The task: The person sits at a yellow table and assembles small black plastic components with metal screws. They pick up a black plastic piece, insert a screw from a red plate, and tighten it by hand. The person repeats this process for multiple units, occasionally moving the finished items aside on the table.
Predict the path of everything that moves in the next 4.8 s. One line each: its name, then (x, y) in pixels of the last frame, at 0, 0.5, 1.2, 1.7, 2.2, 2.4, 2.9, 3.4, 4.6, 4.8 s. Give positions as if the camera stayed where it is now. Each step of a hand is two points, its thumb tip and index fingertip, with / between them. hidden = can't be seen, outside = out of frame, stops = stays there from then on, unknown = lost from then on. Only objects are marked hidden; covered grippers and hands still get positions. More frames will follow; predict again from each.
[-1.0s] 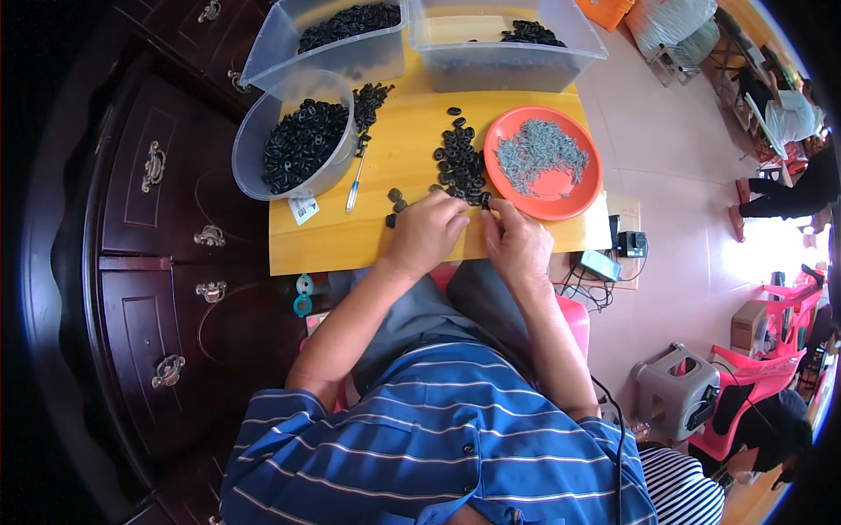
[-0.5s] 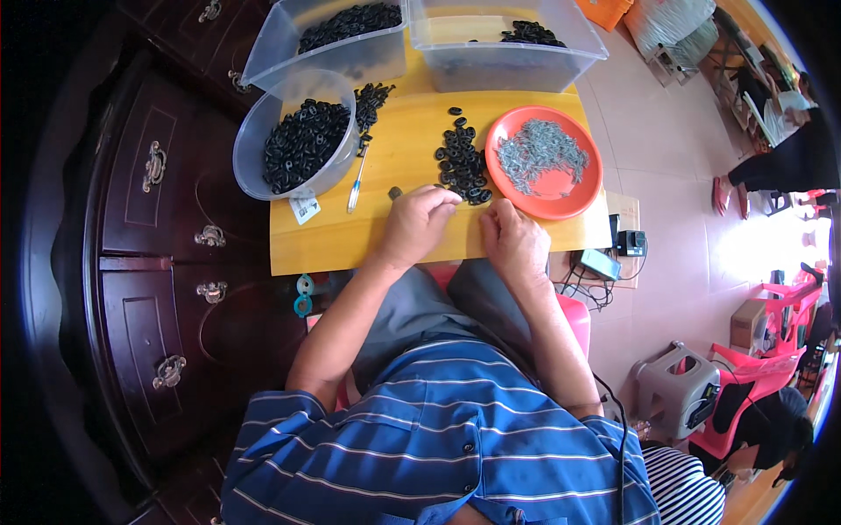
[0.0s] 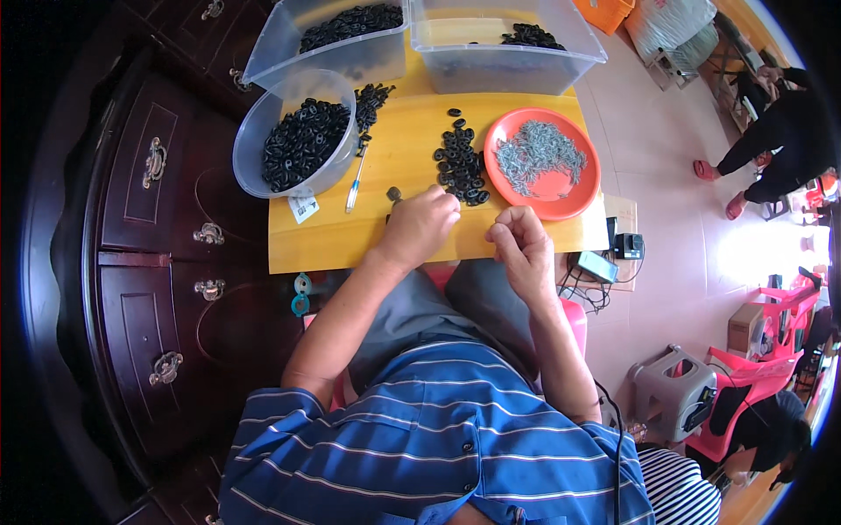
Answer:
small black plastic piece: (492, 218) (496, 226) hidden hidden (461, 236) (464, 234) (462, 235) (462, 236) (517, 201) (518, 200)
left hand: (456, 214)/(452, 213) (454, 216)/(450, 211) (453, 221)/(448, 222) (445, 232)/(448, 226) (449, 236)/(447, 222) (446, 236)/(447, 220) (447, 237)/(447, 218) (448, 236)/(449, 221) (478, 194)/(473, 177) (475, 192)/(474, 182)
right hand: (496, 226)/(498, 228) (496, 229)/(492, 217) (483, 234)/(475, 227) (472, 236)/(467, 220) (467, 242)/(462, 231) (470, 237)/(463, 228) (469, 238)/(465, 227) (468, 240)/(464, 229) (524, 205)/(524, 197) (521, 205)/(521, 197)

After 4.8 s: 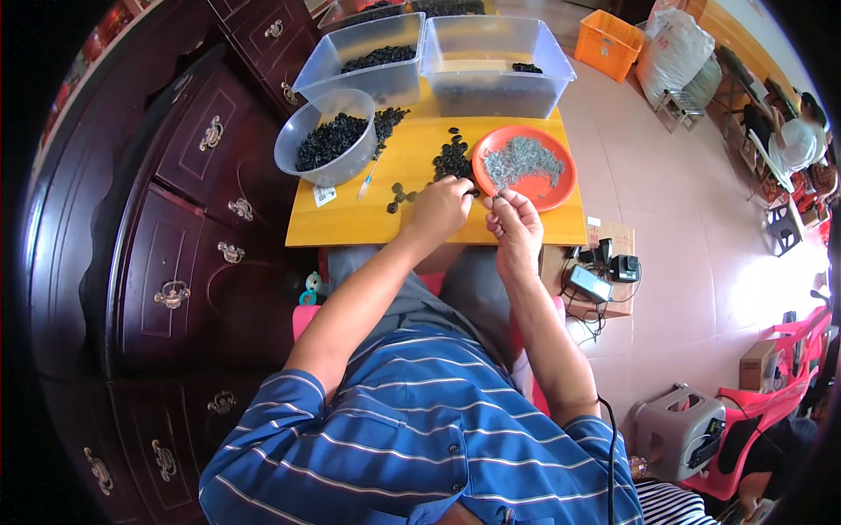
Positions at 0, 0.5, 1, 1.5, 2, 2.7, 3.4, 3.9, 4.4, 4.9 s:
small black plastic piece: (498, 196) (489, 199) (483, 199) (469, 208) (460, 216) (457, 217) (457, 218) (458, 217) (460, 216) (452, 223)
small black oval plastic piece: (472, 192) (474, 191) (465, 193) (449, 206) (446, 211) (445, 212) (451, 217) (457, 216) (457, 215) (450, 223)
left hand: (467, 196)/(467, 188) (472, 196)/(470, 189) (458, 199)/(456, 192) (448, 215)/(451, 200) (447, 223)/(448, 205) (445, 224)/(449, 205) (452, 226)/(459, 210) (461, 226)/(463, 195) (460, 223)/(463, 208) (453, 230)/(455, 217)
right hand: (500, 199)/(501, 194) (493, 202)/(497, 196) (487, 204)/(489, 197) (473, 212)/(473, 204) (466, 216)/(465, 210) (463, 218)/(461, 211) (460, 220)/(457, 217) (469, 211)/(463, 215) (470, 212)/(465, 216) (461, 221)/(456, 227)

